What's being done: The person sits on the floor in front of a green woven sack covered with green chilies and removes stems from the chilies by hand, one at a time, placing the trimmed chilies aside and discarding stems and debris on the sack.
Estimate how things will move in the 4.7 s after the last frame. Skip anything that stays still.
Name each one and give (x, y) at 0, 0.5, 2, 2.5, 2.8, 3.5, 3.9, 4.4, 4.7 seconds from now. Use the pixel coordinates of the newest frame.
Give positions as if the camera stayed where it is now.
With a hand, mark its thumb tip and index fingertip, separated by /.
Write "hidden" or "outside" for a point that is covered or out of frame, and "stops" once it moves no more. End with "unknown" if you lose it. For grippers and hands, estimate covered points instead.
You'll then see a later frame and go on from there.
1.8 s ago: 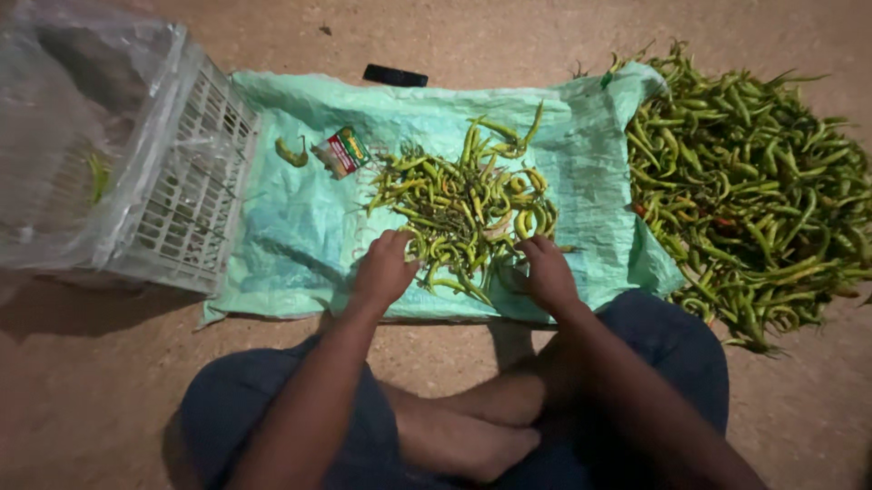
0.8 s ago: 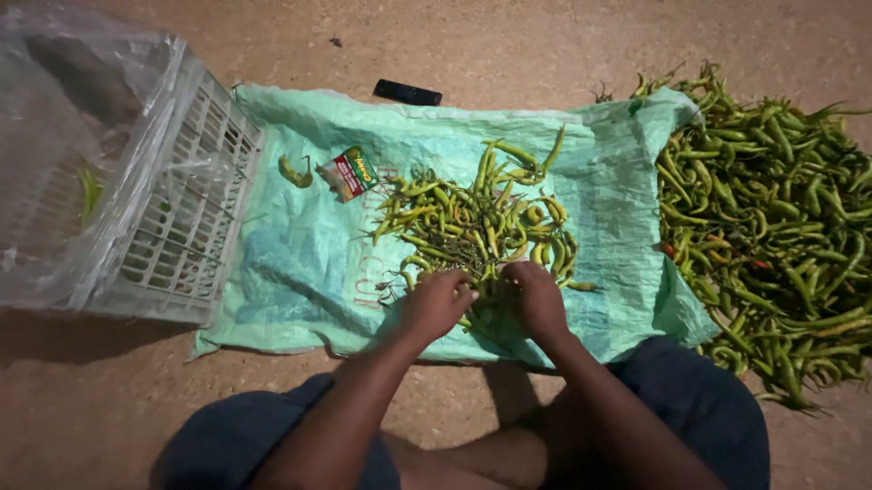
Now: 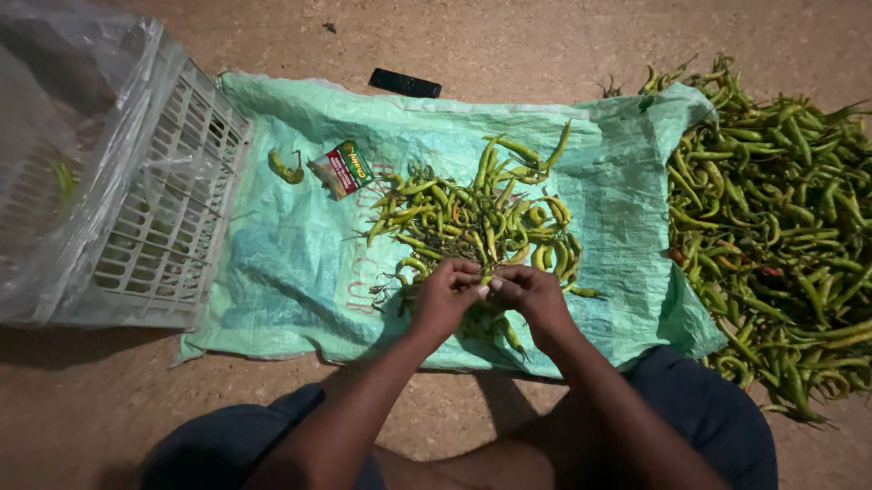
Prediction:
bunch of green chilies: (482, 282) (487, 285) (476, 287) (470, 289) (470, 282) (472, 286) (470, 286) (453, 280) (470, 293)
left hand: (490, 285)/(480, 264) (485, 282)/(489, 273) (488, 293)/(479, 277) (487, 292)/(473, 300) (480, 288)/(476, 296) (479, 296)/(479, 278) (481, 292)/(479, 278) (471, 284)/(462, 279) (488, 294)/(484, 287)
right hand: (495, 280)/(490, 281) (501, 282)/(498, 282) (494, 285)/(490, 278) (501, 284)/(505, 285) (530, 273)/(524, 270) (493, 292)/(494, 284) (499, 287)/(503, 285) (499, 331)/(510, 328) (503, 294)/(499, 280)

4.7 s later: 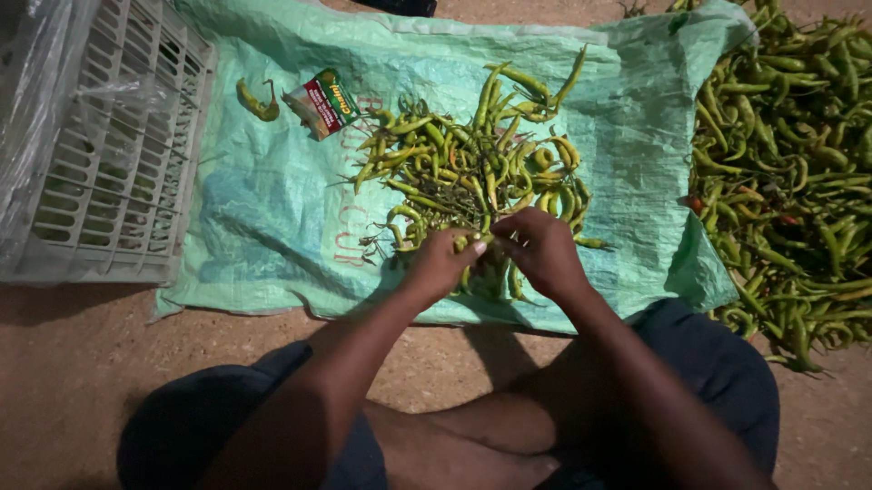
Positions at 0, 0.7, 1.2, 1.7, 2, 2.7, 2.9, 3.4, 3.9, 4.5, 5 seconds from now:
bunch of green chilies: (466, 242) (464, 248) (466, 252) (461, 237) (462, 237) (460, 250) (454, 246) (443, 250) (444, 245) (447, 242) (463, 248)
left hand: (485, 244)/(481, 236) (487, 250)/(484, 253) (485, 259)/(481, 262) (482, 235)/(476, 244) (481, 233)/(476, 244) (486, 249)/(484, 260) (471, 226)/(476, 237) (459, 225)/(452, 228) (463, 238)/(465, 229) (469, 251)/(465, 238) (485, 257)/(476, 236)
right hand: (501, 244)/(497, 229) (512, 246)/(512, 246) (510, 263)/(511, 268) (496, 243)/(501, 237) (497, 245)/(505, 243) (523, 259)/(521, 263) (515, 237)/(514, 243) (501, 266)/(494, 255) (492, 265)/(495, 255) (484, 260)/(483, 252) (492, 249)/(490, 248)

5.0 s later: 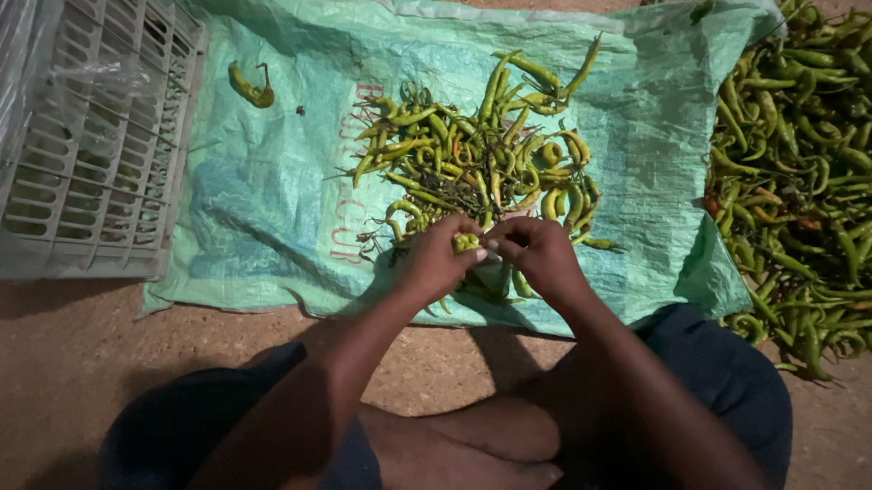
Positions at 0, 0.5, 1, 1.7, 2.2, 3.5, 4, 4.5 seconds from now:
left hand: (487, 253)/(478, 232) (480, 259)/(474, 243) (486, 252)/(468, 241) (479, 242)/(473, 231) (485, 253)/(485, 236) (469, 217)/(467, 215) (480, 235)/(475, 221) (488, 253)/(469, 227)
right hand: (494, 245)/(492, 244) (494, 247)/(492, 245) (517, 228)/(520, 224) (510, 253)/(518, 249) (503, 233)/(498, 224) (513, 241)/(512, 230) (510, 219)/(497, 224) (506, 231)/(513, 236)

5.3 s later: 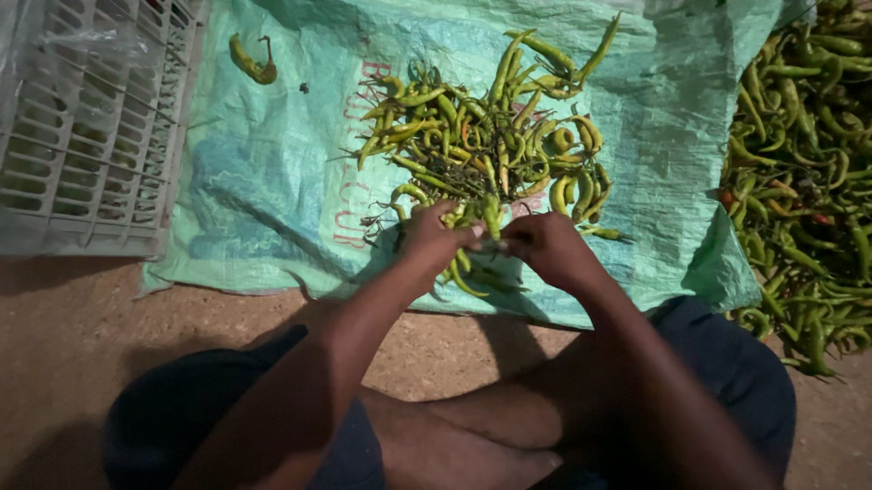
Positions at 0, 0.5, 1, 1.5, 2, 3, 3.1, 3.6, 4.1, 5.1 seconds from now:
bunch of green chilies: (459, 240) (456, 230) (456, 229) (456, 227) (448, 220) (451, 227) (450, 225) (443, 226) (461, 225) (473, 236)
left hand: (480, 230)/(455, 205) (480, 217)/(474, 204) (476, 214)/(475, 197) (480, 215)/(473, 200) (456, 203)/(449, 190) (452, 240)/(444, 213) (455, 232)/(446, 209) (465, 225)/(454, 213) (471, 238)/(460, 212) (470, 238)/(477, 218)
right hand: (506, 248)/(507, 243) (497, 234)/(505, 246) (489, 242)/(490, 219) (492, 230)/(508, 238) (512, 251)/(519, 251) (492, 259)/(487, 247) (494, 248)/(499, 246) (474, 271)/(471, 249) (492, 230)/(493, 230) (496, 236)/(503, 232)

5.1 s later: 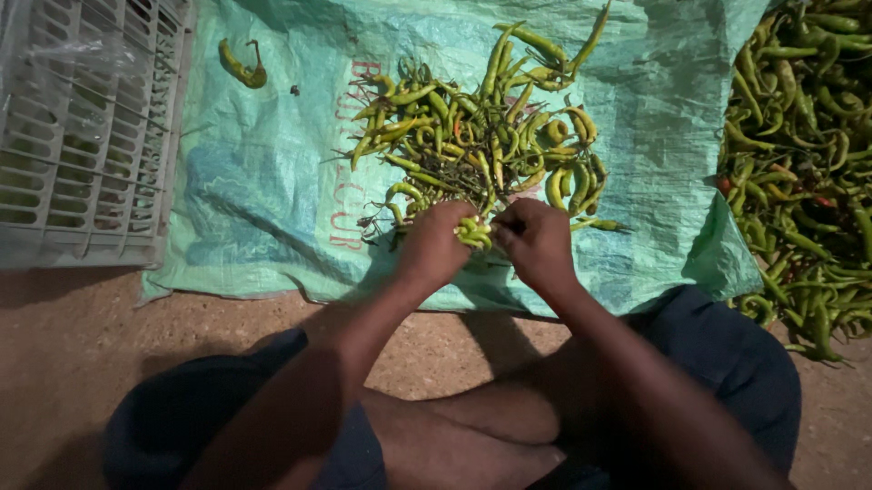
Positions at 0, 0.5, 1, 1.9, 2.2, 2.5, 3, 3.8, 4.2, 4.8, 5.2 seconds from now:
bunch of green chilies: (471, 233) (436, 193) (414, 200) (434, 203) (450, 215) (457, 224) (464, 233) (435, 218) (443, 210) (442, 214) (456, 226)
left hand: (469, 235)/(476, 214) (448, 198)/(431, 168) (419, 172)/(414, 169) (447, 192)/(449, 182) (471, 212)/(460, 194) (484, 230)/(483, 205) (486, 220)/(485, 216) (444, 190)/(448, 197) (463, 197)/(459, 186) (464, 199)/(455, 189) (479, 215)/(479, 204)
right hand: (495, 231)/(502, 228) (486, 253)/(490, 225) (491, 241)/(489, 235) (509, 222)/(505, 207) (505, 223)/(501, 212) (497, 226)/(497, 215) (497, 215)/(500, 216) (494, 228)/(489, 212) (478, 247)/(475, 237) (482, 237)/(480, 230) (508, 193)/(500, 190)

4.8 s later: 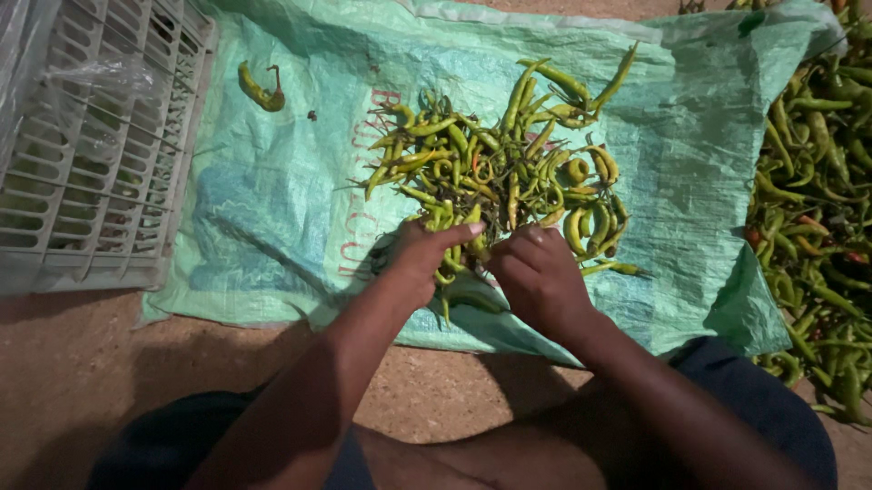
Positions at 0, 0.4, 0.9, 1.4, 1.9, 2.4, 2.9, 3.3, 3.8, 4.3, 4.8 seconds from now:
bunch of green chilies: (452, 242) (466, 256) (468, 258) (455, 249) (466, 273) (463, 270) (467, 269) (461, 260) (470, 267) (474, 248) (475, 244)
left hand: (476, 229)/(467, 218) (491, 247)/(491, 235) (491, 252)/(482, 232) (481, 249)/(477, 235) (492, 284)/(491, 268) (487, 266)/(479, 263) (491, 264)/(491, 268) (487, 261)/(487, 248) (496, 279)/(497, 263) (493, 263)/(466, 223) (475, 247)/(471, 229)
right hand: (494, 271)/(493, 265) (522, 226)/(513, 222) (527, 232)/(534, 236) (496, 284)/(493, 274) (509, 255)/(509, 253) (512, 249)/(511, 244) (528, 226)/(546, 236) (508, 269)/(514, 264) (518, 242)/(521, 239) (508, 245)/(503, 239) (516, 239)/(521, 242)

